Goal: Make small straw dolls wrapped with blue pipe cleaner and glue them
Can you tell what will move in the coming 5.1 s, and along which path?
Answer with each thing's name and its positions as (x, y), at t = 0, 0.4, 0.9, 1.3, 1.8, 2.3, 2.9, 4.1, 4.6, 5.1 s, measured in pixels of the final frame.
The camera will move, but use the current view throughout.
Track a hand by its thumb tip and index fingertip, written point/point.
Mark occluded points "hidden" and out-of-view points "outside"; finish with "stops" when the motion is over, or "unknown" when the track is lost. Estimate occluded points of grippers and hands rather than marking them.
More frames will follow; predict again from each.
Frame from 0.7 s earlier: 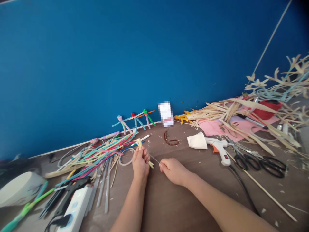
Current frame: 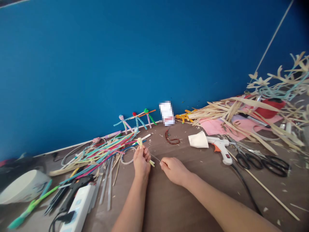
folded pale yellow straw bundle: (141, 146) (141, 145) (141, 145) (141, 145) (142, 145) (151, 145) (161, 147) (164, 147) (166, 148) (167, 148)
thin straw tying strand: (156, 158) (156, 158) (156, 157) (156, 157) (156, 158) (158, 156) (153, 142) (154, 144) hidden hidden
left hand: (145, 146)/(144, 148) (145, 146)/(144, 148) (145, 146)/(144, 148) (145, 146)/(144, 148) (146, 146)/(145, 148) (153, 147)/(154, 151) unknown
right hand: (162, 163)/(163, 170) (162, 163)/(163, 171) (162, 162)/(162, 170) (162, 162)/(162, 170) (161, 162)/(162, 167) (164, 160)/(162, 164) (162, 156)/(162, 156) (168, 151)/(164, 152) (166, 152)/(164, 153) (164, 151)/(166, 155)

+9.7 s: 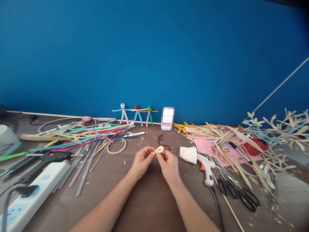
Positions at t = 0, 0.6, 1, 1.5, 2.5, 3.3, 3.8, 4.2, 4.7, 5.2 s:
folded pale yellow straw bundle: (159, 150) (155, 148) (149, 145) (150, 146) (156, 150) (164, 173) (160, 160) (156, 148) (154, 146) (155, 149)
thin straw tying strand: hidden (156, 153) (154, 151) (154, 151) (155, 155) (159, 169) hidden hidden hidden hidden
left hand: (156, 152)/(156, 152) (153, 150)/(152, 152) (149, 146)/(146, 147) (151, 147)/(147, 149) (152, 153)/(153, 154) (160, 171)/(159, 175) (156, 160)/(157, 162) (150, 151)/(151, 152) (149, 148)/(149, 150) (154, 150)/(154, 150)
right hand: (158, 153)/(155, 154) (157, 155)/(155, 154) (160, 152)/(157, 153) (159, 155)/(157, 156) (158, 159)/(156, 159) (163, 166)/(163, 167) (158, 154)/(159, 156) (153, 154)/(155, 155) (155, 153)/(156, 157) (158, 155)/(156, 158)

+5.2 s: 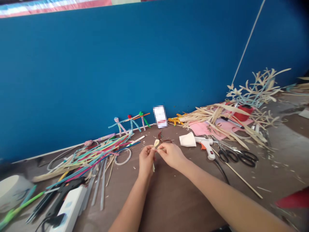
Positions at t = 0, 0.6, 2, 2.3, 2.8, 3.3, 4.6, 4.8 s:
folded pale yellow straw bundle: (156, 146) (156, 147) (154, 145) (166, 153) (156, 145) (154, 147) (156, 155) (157, 155)
thin straw tying strand: hidden hidden (156, 152) (160, 150) (158, 152) (158, 150) (159, 146) (158, 146)
left hand: (155, 147)/(156, 147) (156, 149)/(157, 153) (153, 148)/(155, 152) (162, 155)/(163, 160) (154, 149)/(156, 152) (155, 147)/(156, 150) (157, 147)/(157, 147) (157, 148)/(158, 148)
right hand: (160, 150)/(159, 153) (162, 148)/(161, 151) (161, 153)/(160, 157) (162, 147)/(161, 150) (162, 153)/(162, 159) (162, 152)/(163, 156) (164, 143)/(160, 147) (162, 146)/(159, 146)

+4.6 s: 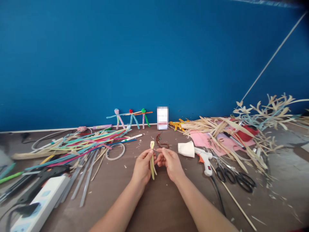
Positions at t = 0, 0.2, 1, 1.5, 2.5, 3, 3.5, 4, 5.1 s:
folded pale yellow straw bundle: (152, 159) (153, 159) (154, 164) (153, 162) (151, 161) (150, 161) (155, 154) hidden (166, 172)
thin straw tying strand: (156, 150) (156, 150) (159, 153) (159, 151) (159, 151) (159, 153) (157, 153) hidden (162, 178)
left hand: (154, 151)/(154, 150) (155, 151)/(155, 151) (157, 153)/(157, 155) (156, 153)/(155, 152) (154, 152)/(154, 152) (153, 151)/(154, 152) (157, 153)/(160, 151) (158, 158)/(163, 163) (163, 169)/(161, 174)
right hand: (162, 148)/(157, 151) (160, 150)/(157, 150) (160, 152)/(157, 154) (166, 149)/(163, 147) (164, 151)/(163, 144) (164, 153)/(162, 153) (163, 153)/(159, 148) (161, 155)/(158, 155) (161, 162)/(160, 164)

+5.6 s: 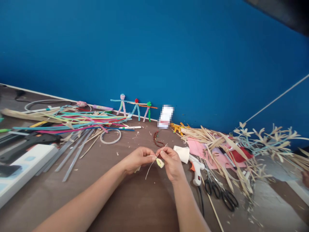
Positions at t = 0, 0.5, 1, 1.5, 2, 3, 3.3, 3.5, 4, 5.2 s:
folded pale yellow straw bundle: (159, 162) (158, 159) (151, 157) (153, 159) (154, 162) (153, 164) (153, 165) (153, 164) (152, 165) (153, 160)
thin straw tying strand: (151, 166) (152, 166) (154, 143) hidden hidden hidden hidden hidden hidden hidden
left hand: (158, 158)/(155, 163) (157, 155)/(153, 159) (157, 151)/(156, 152) (159, 154)/(157, 154) (159, 156)/(158, 157) (158, 156)/(156, 157) (159, 156)/(157, 157) (159, 156)/(156, 157) (158, 155)/(156, 157) (156, 153)/(155, 155)
right hand: (161, 152)/(160, 154) (162, 150)/(160, 152) (160, 150)/(159, 145) (162, 149)/(161, 144) (164, 150)/(159, 144) (163, 150)/(158, 146) (163, 150)/(158, 146) (163, 150)/(157, 146) (162, 151)/(157, 146) (162, 151)/(159, 149)

